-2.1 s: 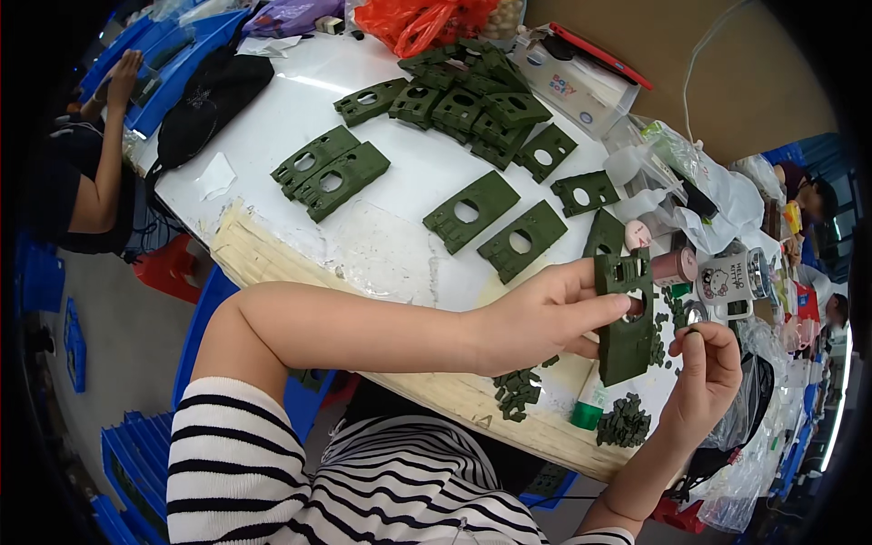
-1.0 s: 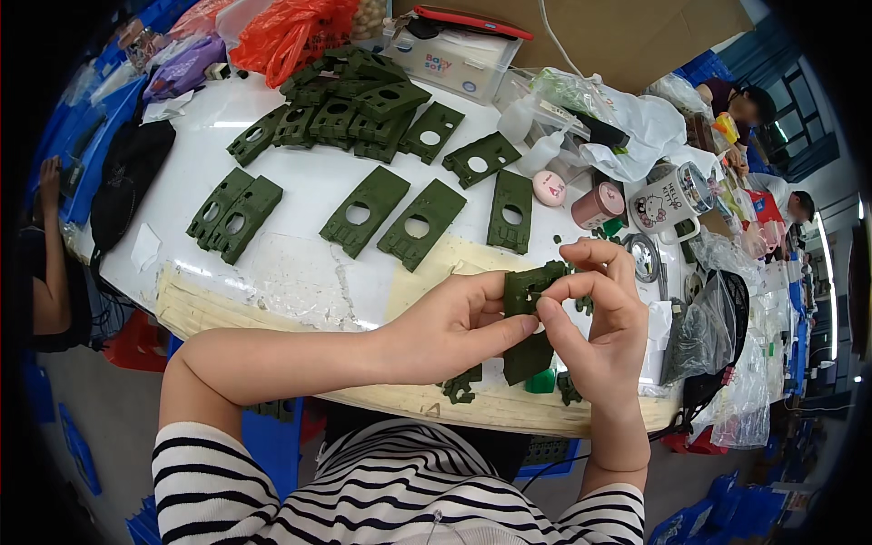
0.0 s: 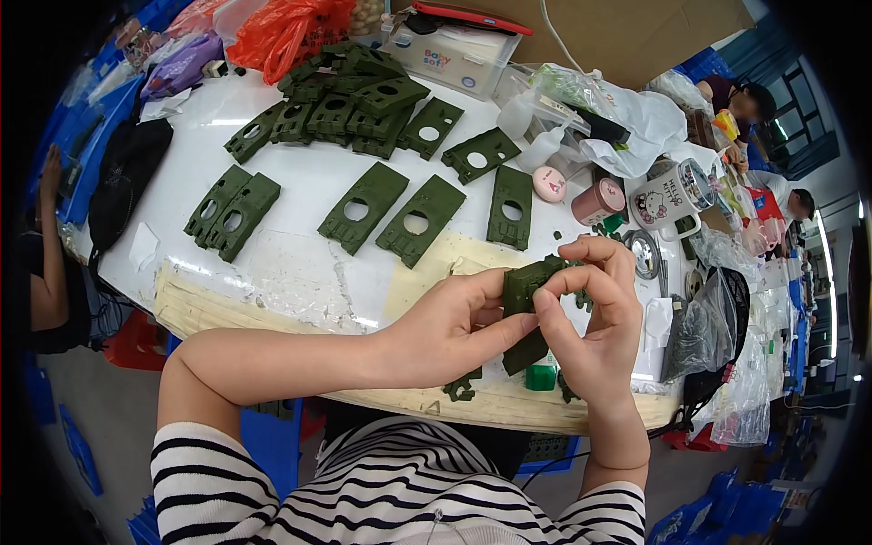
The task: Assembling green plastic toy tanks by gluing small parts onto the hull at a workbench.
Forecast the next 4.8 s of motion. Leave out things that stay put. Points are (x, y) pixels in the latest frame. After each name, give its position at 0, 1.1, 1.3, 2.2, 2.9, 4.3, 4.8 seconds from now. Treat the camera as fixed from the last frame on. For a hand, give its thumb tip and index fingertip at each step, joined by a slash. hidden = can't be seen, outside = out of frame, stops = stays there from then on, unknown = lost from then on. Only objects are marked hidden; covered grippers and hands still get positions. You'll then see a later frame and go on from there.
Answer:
green toy tank hull: (529, 316) (529, 319) (529, 320) (535, 335) (526, 336) (492, 228) (479, 209)
right hand: (542, 303)/(550, 296) (540, 303)/(557, 298) (538, 304)/(556, 299) (586, 280)/(590, 265) (583, 284)/(563, 280) (574, 359)/(585, 353) (577, 357)/(586, 353)

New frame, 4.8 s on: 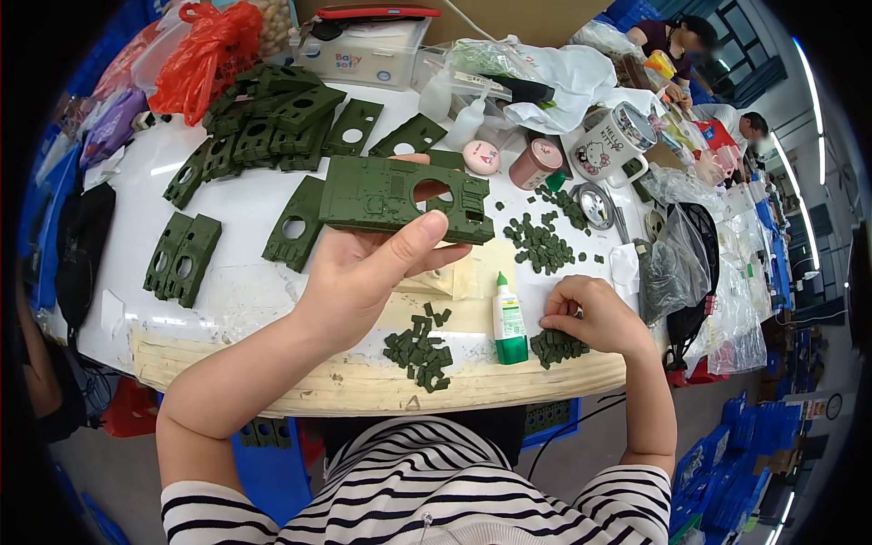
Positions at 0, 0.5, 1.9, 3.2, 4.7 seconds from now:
small green plastic tab piece: hidden (546, 317) (507, 225) (478, 248) hidden
left hand: (432, 217)/(430, 158) (431, 207)/(433, 152) (433, 215)/(439, 161) (446, 232)/(451, 181) (418, 219)/(427, 170)
right hand: (550, 323)/(558, 317) (558, 319)/(558, 312) (510, 239)/(512, 228) (483, 259)/(490, 248) (469, 265)/(466, 236)

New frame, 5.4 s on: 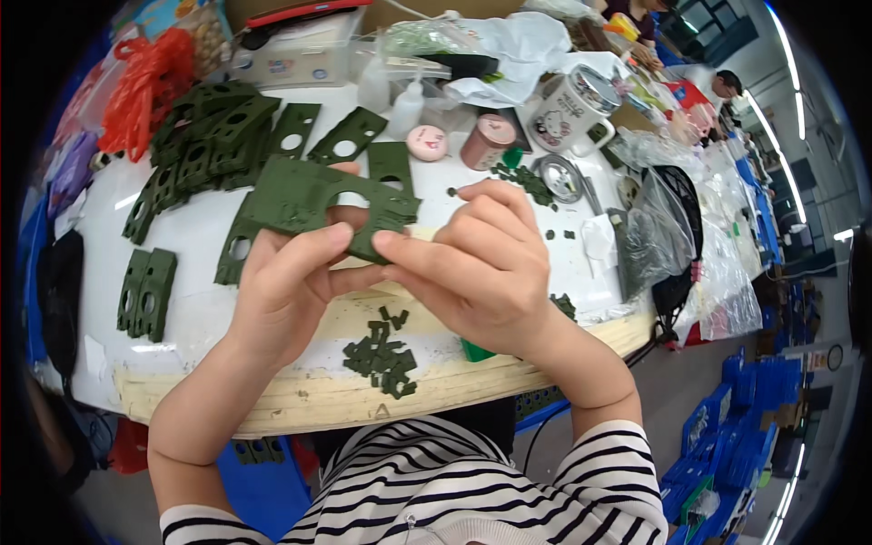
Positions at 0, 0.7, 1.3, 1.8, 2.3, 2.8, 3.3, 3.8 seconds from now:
green toy tank hull: (331, 207) (374, 179) (377, 177) (385, 175) (410, 193) (401, 185) (335, 277) (201, 249)
left hand: (340, 228)/(355, 171) (350, 198)/(364, 162) (350, 202)/(364, 157) (355, 207)/(361, 149) (345, 251)/(353, 119) (307, 243)/(315, 186) (355, 301)/(338, 246) (207, 275)/(178, 223)
right hand: (398, 266)/(386, 237) (424, 249)/(449, 189) (412, 256)/(447, 198) (421, 253)/(454, 193) (458, 260)/(475, 185) (430, 272)/(472, 206) (374, 353)/(371, 337) (389, 328)/(399, 290)

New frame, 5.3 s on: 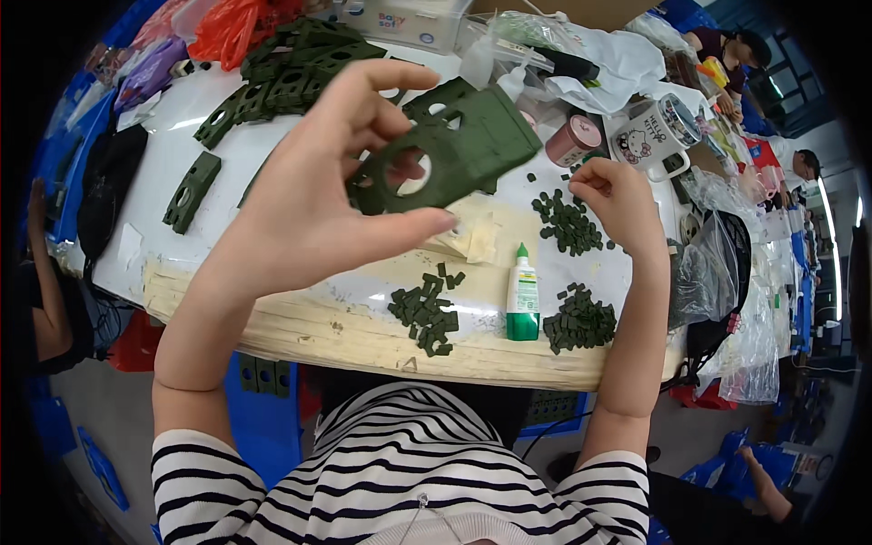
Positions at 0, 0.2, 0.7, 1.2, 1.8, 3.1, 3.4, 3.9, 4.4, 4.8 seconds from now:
green toy tank hull: (443, 153) (494, 184) (461, 205) (466, 208) (473, 218) (479, 259) (476, 264) (477, 265) (478, 266) (484, 258)
small round green hatch cover: hidden hidden (557, 197) (565, 176) (564, 182) (511, 228) (498, 235) (499, 236) hidden hidden
left hand: (430, 223)/(431, 90) (487, 256)/(495, 164) (447, 158)/(476, 173) (452, 172)/(473, 177) (463, 186)/(481, 189) (479, 236)/(495, 231) (481, 246)/(498, 235) (484, 251)/(497, 239) (485, 254)/(499, 238) (484, 243)/(502, 229)
right hand: (576, 189)/(580, 184) (566, 195)/(575, 192) (565, 197)/(572, 196) (566, 188)/(569, 173) (568, 187)/(559, 168) (520, 236)/(526, 224) (510, 244)/(517, 234) (512, 245)/(521, 234) (510, 244)/(523, 235) (525, 228)/(536, 221)

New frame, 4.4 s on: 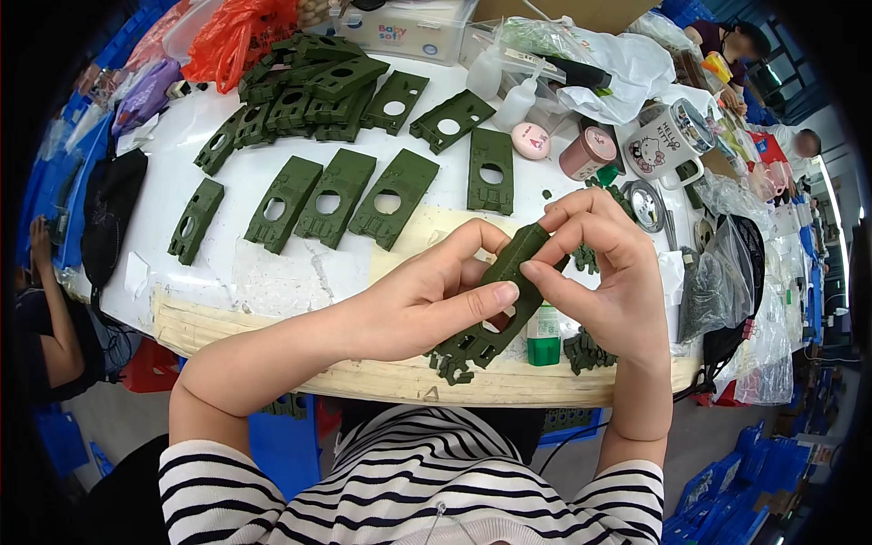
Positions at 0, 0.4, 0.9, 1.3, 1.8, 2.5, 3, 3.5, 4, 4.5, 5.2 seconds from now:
green toy tank hull: (500, 296) (507, 289) (474, 194) (464, 187) (455, 176) (469, 183) (477, 188) (492, 217) (468, 161) (531, 280) (522, 279)
small green plastic hatch piece: hidden hidden hidden hidden (492, 341) (549, 228) (558, 223) (564, 224) (571, 211) (577, 219) (516, 258)
left hand: (508, 285)/(520, 265) (507, 276)/(523, 256) (446, 160)/(477, 150) (433, 149)/(475, 137) (419, 139)/(465, 136) (429, 152)/(477, 143) (433, 161)/(477, 142) (409, 123)/(498, 164) (435, 177)/(440, 111) (499, 265)/(523, 220) (503, 286)/(511, 214)
right hand: (533, 272)/(546, 263) (548, 257)/(559, 248) (539, 294)/(548, 284) (486, 357)/(494, 345) (510, 345)/(521, 339) (554, 247)/(553, 225) (564, 235)/(562, 225) (573, 233)/(570, 221) (573, 222)/(573, 210) (576, 236)/(575, 228) (524, 269)/(527, 259)

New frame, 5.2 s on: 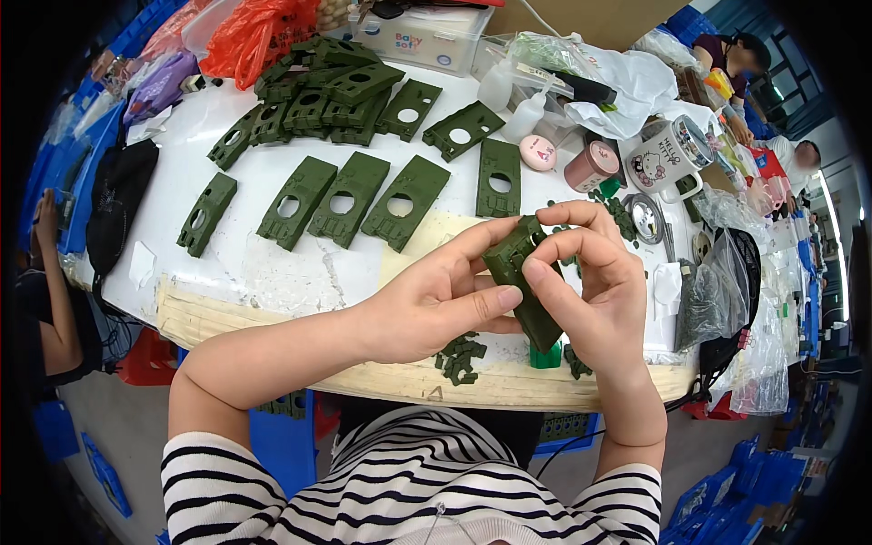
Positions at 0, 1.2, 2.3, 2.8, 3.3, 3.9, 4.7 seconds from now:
green toy tank hull: (529, 282) (528, 281) (529, 294) (514, 293) (516, 276) (503, 270) (466, 212)
small green plastic tab piece: hidden hidden hidden hidden (582, 313) (572, 224) (566, 236)
left hand: (512, 287)/(519, 221) (513, 294)/(526, 216) (503, 233)/(536, 216) (488, 224)/(529, 227) (488, 211)/(529, 222) (478, 201)/(520, 203) (387, 132)/(494, 163)
right hand: (532, 272)/(534, 263) (540, 268)/(547, 261) (607, 239)/(615, 230) (596, 314)/(603, 304) (593, 313)/(595, 307) (580, 227)/(568, 213) (571, 241)/(566, 227)

